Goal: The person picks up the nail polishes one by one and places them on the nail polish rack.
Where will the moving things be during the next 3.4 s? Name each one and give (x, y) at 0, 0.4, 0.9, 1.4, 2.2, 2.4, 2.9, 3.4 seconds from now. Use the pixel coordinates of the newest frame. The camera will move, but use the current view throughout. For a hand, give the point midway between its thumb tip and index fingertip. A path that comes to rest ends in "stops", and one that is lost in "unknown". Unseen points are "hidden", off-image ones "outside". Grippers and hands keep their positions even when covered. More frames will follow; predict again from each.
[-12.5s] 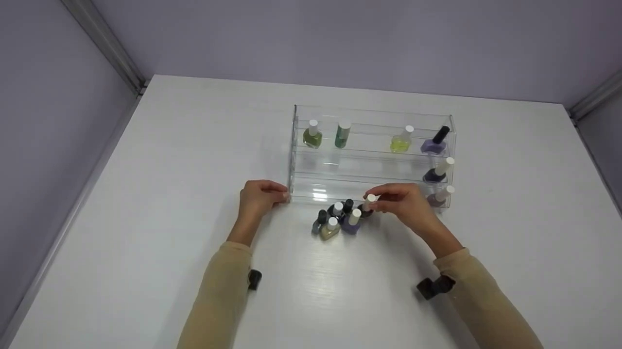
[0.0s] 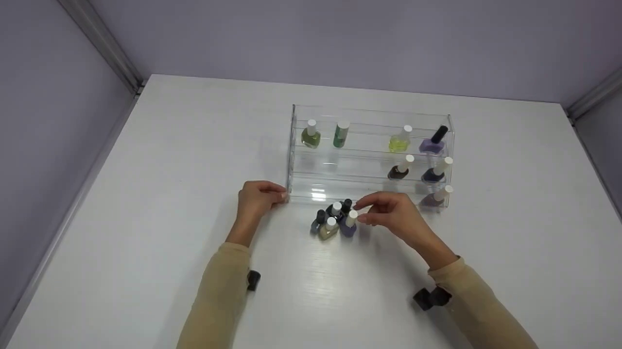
purple nail polish with white cap: (350, 224) (349, 226) (350, 225) (351, 223) (351, 221) (351, 221) (354, 220) (364, 214)

